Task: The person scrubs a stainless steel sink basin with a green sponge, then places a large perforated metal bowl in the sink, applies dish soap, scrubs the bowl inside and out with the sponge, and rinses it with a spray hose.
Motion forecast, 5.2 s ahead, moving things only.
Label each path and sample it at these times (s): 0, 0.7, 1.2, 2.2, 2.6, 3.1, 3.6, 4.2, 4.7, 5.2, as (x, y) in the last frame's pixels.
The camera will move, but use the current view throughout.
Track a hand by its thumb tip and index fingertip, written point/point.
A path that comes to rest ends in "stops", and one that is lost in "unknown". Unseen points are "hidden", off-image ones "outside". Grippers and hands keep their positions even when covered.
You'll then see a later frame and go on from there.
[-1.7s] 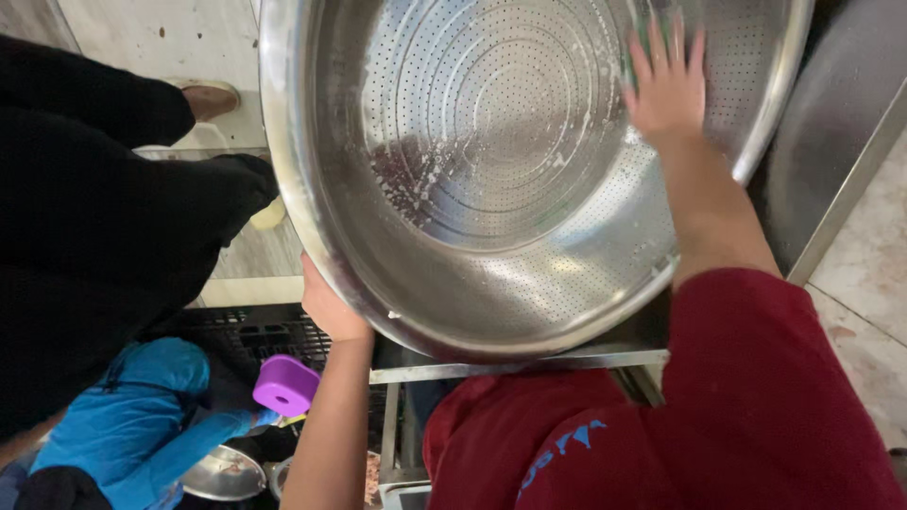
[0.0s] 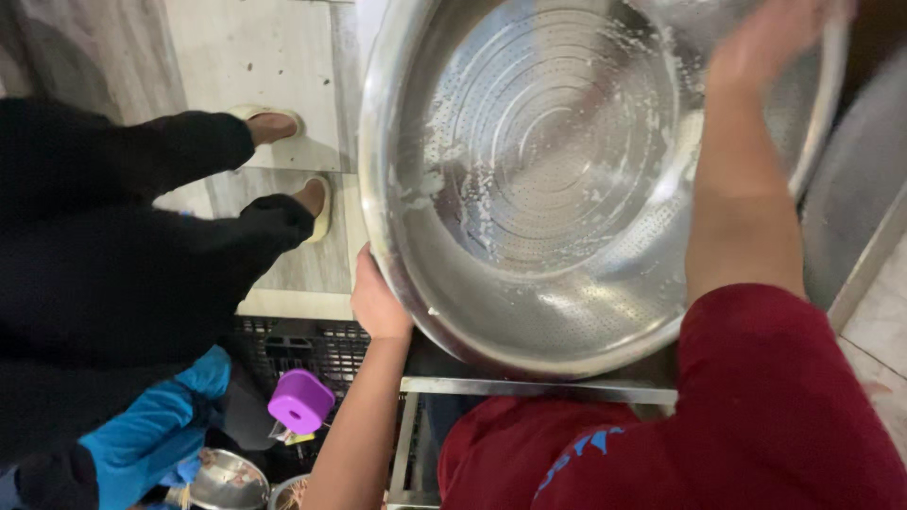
large perforated steel bowl: (584, 135) (546, 140) (564, 108) (604, 143) (603, 143) (589, 152) (564, 171) (519, 156) (512, 161) (518, 181)
green sponge: hidden (603, 136) (757, 404) (800, 378) (833, 388) (845, 364) (864, 326) (733, 263) (548, 291) (667, 203)
left hand: (399, 258)/(372, 241) (385, 264)/(361, 249) (402, 242)/(368, 222) (421, 214)/(396, 209) (420, 212)/(389, 196) (415, 224)/(380, 207) (410, 237)/(374, 210) (373, 219)/(370, 207) (334, 228)/(346, 204) (342, 259)/(342, 238)

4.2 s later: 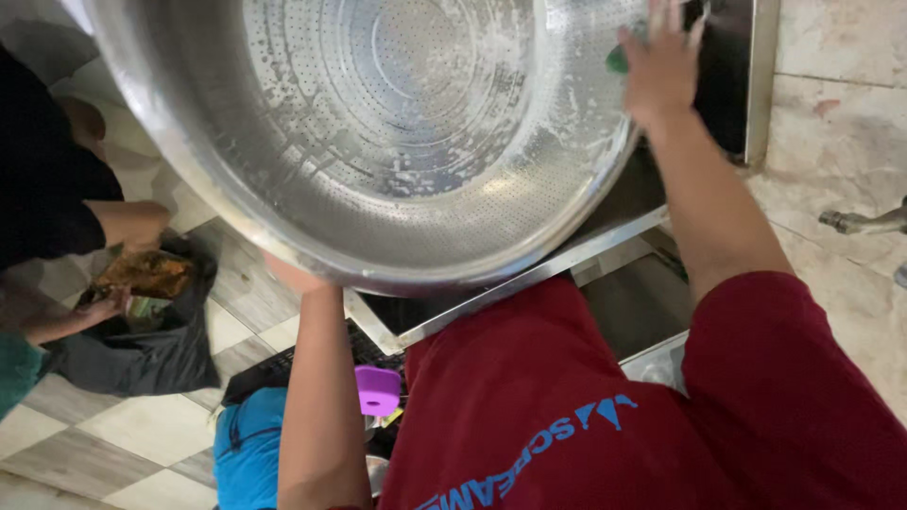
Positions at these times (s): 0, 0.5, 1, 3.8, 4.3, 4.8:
large perforated steel bowl: (385, 71) (386, 80) (410, 95) (425, 46) (432, 47) (444, 34)
green sponge: (635, 54) (491, 182) (551, 32) outside (521, 104) outside
left hand: (292, 209)/(286, 201) (266, 237)/(266, 210) (296, 259)/(288, 241) (329, 248)/(295, 227) (322, 245)/(299, 228) (324, 230)/(314, 221)
right hand: (628, 63)/(610, 16) (475, 188)/(499, 182) (508, 63)/(528, 0) outside (478, 115)/(501, 99) outside

